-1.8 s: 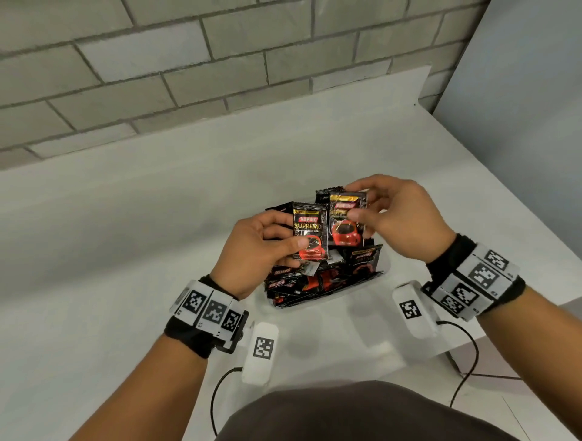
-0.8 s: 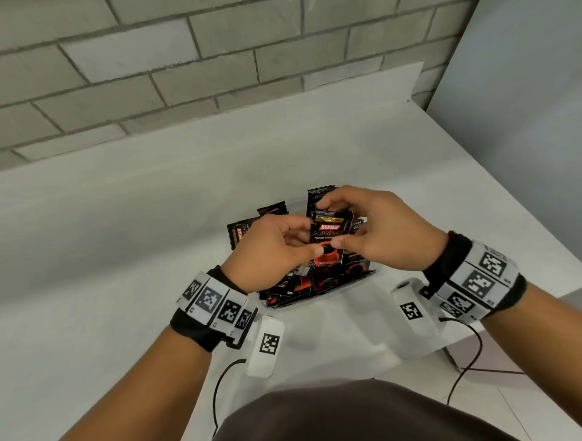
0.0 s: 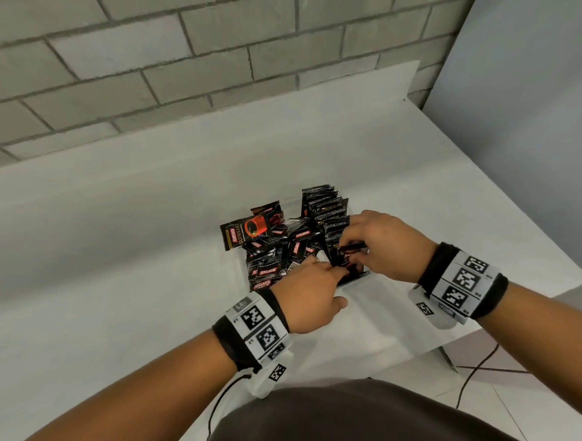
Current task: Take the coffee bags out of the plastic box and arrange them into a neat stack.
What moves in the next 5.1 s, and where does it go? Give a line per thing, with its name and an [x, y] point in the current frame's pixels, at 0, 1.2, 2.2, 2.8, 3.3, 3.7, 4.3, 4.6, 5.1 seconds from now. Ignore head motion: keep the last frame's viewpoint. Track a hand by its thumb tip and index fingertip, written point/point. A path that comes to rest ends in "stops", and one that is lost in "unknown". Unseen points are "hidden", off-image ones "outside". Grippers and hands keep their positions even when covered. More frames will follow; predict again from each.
black and red coffee sachet: [351, 254] [347, 265] [346, 271] hidden hidden hidden hidden hidden hidden
black and red coffee sachet: [244, 230] [244, 230] [244, 230] [229, 230] [223, 230] [200, 204] hidden hidden hidden
small bunch of coffee sachets: hidden hidden [326, 279] [239, 216] [218, 243] [194, 224] [285, 249] [282, 240] [258, 216]
black and red coffee sachet: hidden hidden hidden hidden hidden hidden [307, 239] [319, 232] [329, 224]
left hand: [346, 297]/[346, 267] [334, 298]/[347, 278] [327, 292]/[342, 278] [250, 224]/[247, 206] [223, 256]/[232, 248] [205, 229]/[200, 204] [291, 247]/[301, 225] [279, 244]/[291, 222] [260, 225]/[258, 199]
right hand: [356, 258]/[342, 251] [357, 252]/[347, 256] [347, 259]/[326, 253] [340, 285]/[330, 282] [323, 292]/[313, 293] [331, 274]/[327, 272] [334, 235]/[320, 237] [321, 237]/[314, 208] [334, 217]/[326, 202]

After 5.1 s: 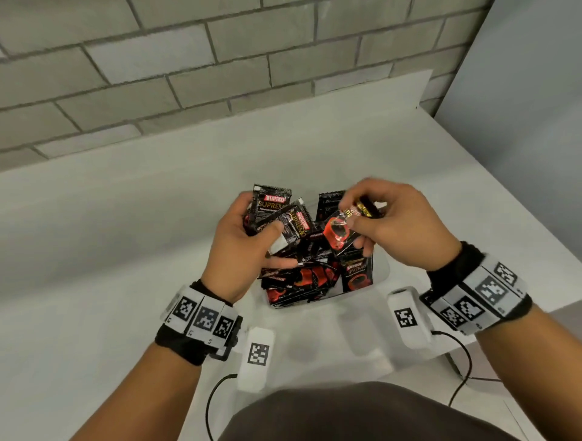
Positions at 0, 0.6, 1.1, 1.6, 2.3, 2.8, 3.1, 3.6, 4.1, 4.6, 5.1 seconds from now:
small bunch of coffee sachets: [277, 215] [301, 246] [282, 232] [266, 223] [267, 231] [269, 234] [278, 235] [281, 241] [284, 235] [283, 231] [301, 240]
black and red coffee sachet: [346, 225] [325, 220] [322, 218] [354, 235] [348, 257] [340, 268] [346, 255] hidden hidden hidden hidden
black and red coffee sachet: hidden hidden hidden hidden hidden hidden hidden [332, 221] [334, 212] [329, 209] [324, 234]
left hand: [280, 223]/[278, 198] [314, 254]/[311, 241] [302, 238]/[297, 227] [281, 220]/[275, 210] [279, 223]/[274, 196] [277, 227]/[273, 201] [272, 246]/[283, 203] [278, 246]/[279, 218] [278, 233]/[281, 219] [275, 226]/[271, 217] [292, 223]/[296, 213]
right hand: [351, 217]/[344, 203] [330, 217]/[326, 222] [339, 211]/[320, 190] [358, 230]/[346, 220] [353, 275]/[329, 253] [341, 274]/[327, 269] [334, 263]/[325, 251] [334, 201]/[332, 198] [352, 192]/[340, 185] [347, 210]/[345, 173] [329, 219]/[315, 204]

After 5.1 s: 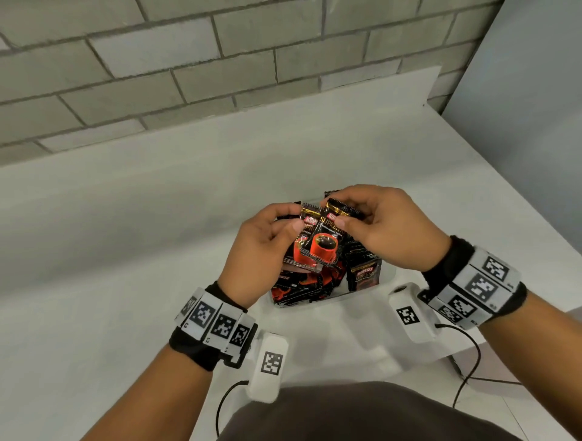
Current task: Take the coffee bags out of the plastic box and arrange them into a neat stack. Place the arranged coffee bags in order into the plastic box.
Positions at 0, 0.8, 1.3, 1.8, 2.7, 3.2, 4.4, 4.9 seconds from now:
small bunch of coffee sachets: [306, 238] [320, 258] hidden hidden hidden hidden hidden hidden
black and red coffee sachet: [330, 233] [334, 241] [370, 254] [365, 270] [366, 275] [369, 268] stops
large bunch of coffee sachets: hidden hidden hidden hidden hidden [284, 226] hidden [314, 212]
left hand: [298, 221]/[302, 211] [324, 259]/[322, 205] [299, 253]/[301, 236] [347, 293]/[351, 274] [362, 301]/[346, 289] [296, 240]/[295, 210] [327, 247]/[323, 222] [305, 214]/[315, 214]
right hand: [336, 217]/[322, 202] [332, 247]/[319, 221] [367, 266]/[351, 257] [371, 280]/[358, 262] [376, 276]/[383, 265] [362, 262]/[372, 246] [352, 257]/[339, 191] [351, 253]/[341, 194]

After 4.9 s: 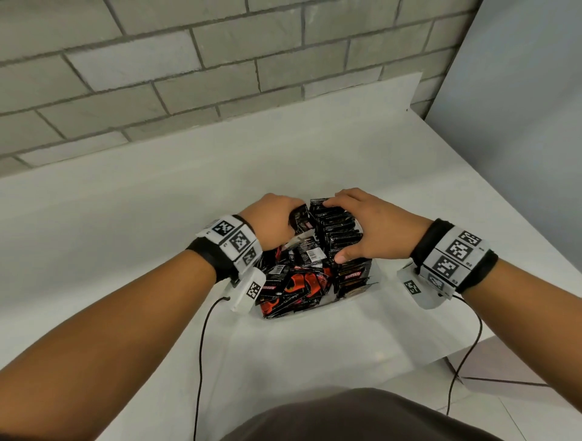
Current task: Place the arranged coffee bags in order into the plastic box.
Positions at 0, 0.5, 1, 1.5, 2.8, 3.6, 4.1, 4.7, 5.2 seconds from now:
large bunch of coffee sachets: [299, 221] [261, 201] [271, 204] [274, 220] [284, 223] [236, 224] [221, 243] stops
black and red coffee sachet: hidden hidden hidden hidden [327, 158] [332, 181] [306, 195] [291, 221] [294, 226]
left hand: [290, 224]/[300, 223] [261, 188]/[262, 172] [267, 195]/[271, 182] [283, 228]/[290, 210] [284, 229]/[282, 204] [244, 230]/[240, 207] [229, 249]/[227, 226] [227, 252]/[223, 230] [225, 252]/[221, 230]
right hand: [336, 261]/[325, 202] [319, 241]/[315, 188] [280, 261]/[280, 180] [293, 271]/[276, 185] [331, 153]/[319, 152] [335, 180]/[323, 169] [315, 199]/[303, 166] [302, 210]/[301, 210] [293, 218]/[294, 212]

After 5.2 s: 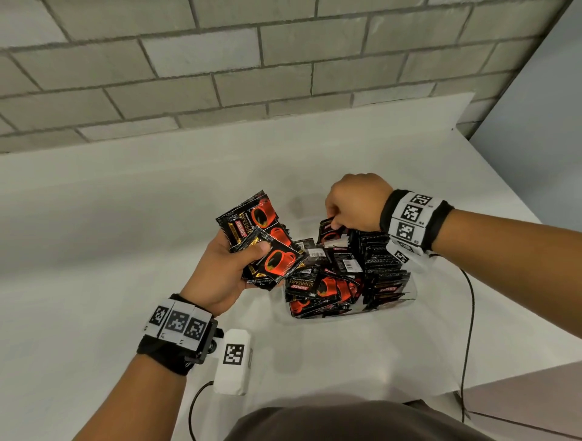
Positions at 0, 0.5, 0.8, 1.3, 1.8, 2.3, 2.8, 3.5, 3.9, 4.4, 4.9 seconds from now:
large bunch of coffee sachets: [259, 240] [258, 239] [259, 241] [245, 237] [245, 238] [247, 239] [254, 239] [253, 239] [256, 239] [301, 249] [305, 250]
black and red coffee sachet: hidden hidden hidden [303, 252] [312, 233] [312, 218] [334, 216] [335, 229] [333, 226] [335, 228] [338, 231]
black and red coffee sachet: hidden hidden hidden hidden hidden hidden hidden hidden hidden [290, 215] [322, 192]
left hand: [265, 246]/[262, 225] [266, 246]/[263, 224] [266, 247]/[263, 224] [252, 245]/[249, 222] [253, 245]/[250, 223] [255, 247]/[252, 224] [262, 246]/[259, 224] [260, 247]/[259, 224] [264, 246]/[262, 224] [306, 254]/[302, 221] [302, 247]/[302, 220]
right hand: [332, 223]/[333, 217] [344, 218]/[340, 213] [343, 222]/[338, 218] [314, 256]/[308, 241] [325, 230]/[316, 223] [324, 211]/[318, 209] [327, 206]/[323, 202] [331, 226]/[336, 216] [329, 226]/[329, 205] [303, 223]/[294, 194] [332, 195]/[329, 197]

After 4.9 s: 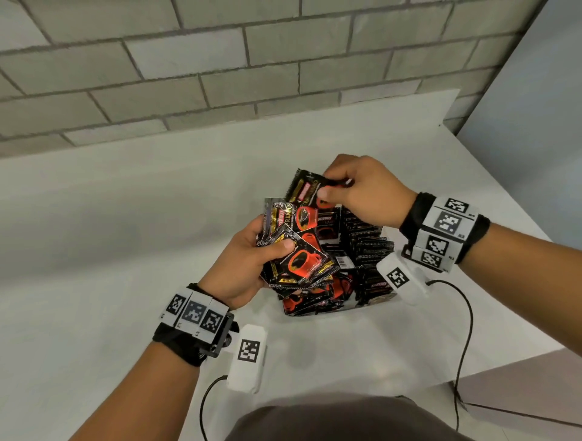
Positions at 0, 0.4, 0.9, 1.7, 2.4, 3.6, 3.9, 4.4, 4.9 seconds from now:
large bunch of coffee sachets: [296, 247] [257, 241] [262, 244] [290, 266] [268, 259] [281, 248] [284, 244] [287, 251] [278, 240]
black and red coffee sachet: [311, 189] [322, 216] [324, 224] hidden hidden hidden hidden hidden hidden
black and red coffee sachet: hidden hidden hidden [304, 228] [323, 222] stops
black and red coffee sachet: hidden hidden hidden hidden hidden hidden [291, 235] [301, 230] [303, 230]
left hand: [293, 245]/[292, 218] [256, 242]/[258, 220] [259, 245]/[260, 223] [293, 254]/[292, 230] [264, 251]/[266, 233] [274, 240]/[273, 222] [277, 226]/[282, 216] [285, 256]/[279, 221] [275, 238]/[270, 213]
right hand: [320, 193]/[318, 194] [327, 215]/[333, 205] [335, 217]/[337, 210] [305, 228]/[276, 211] [333, 209]/[329, 206] [306, 201]/[317, 198] [290, 246]/[278, 214] [305, 225]/[294, 216] [297, 222]/[300, 212]

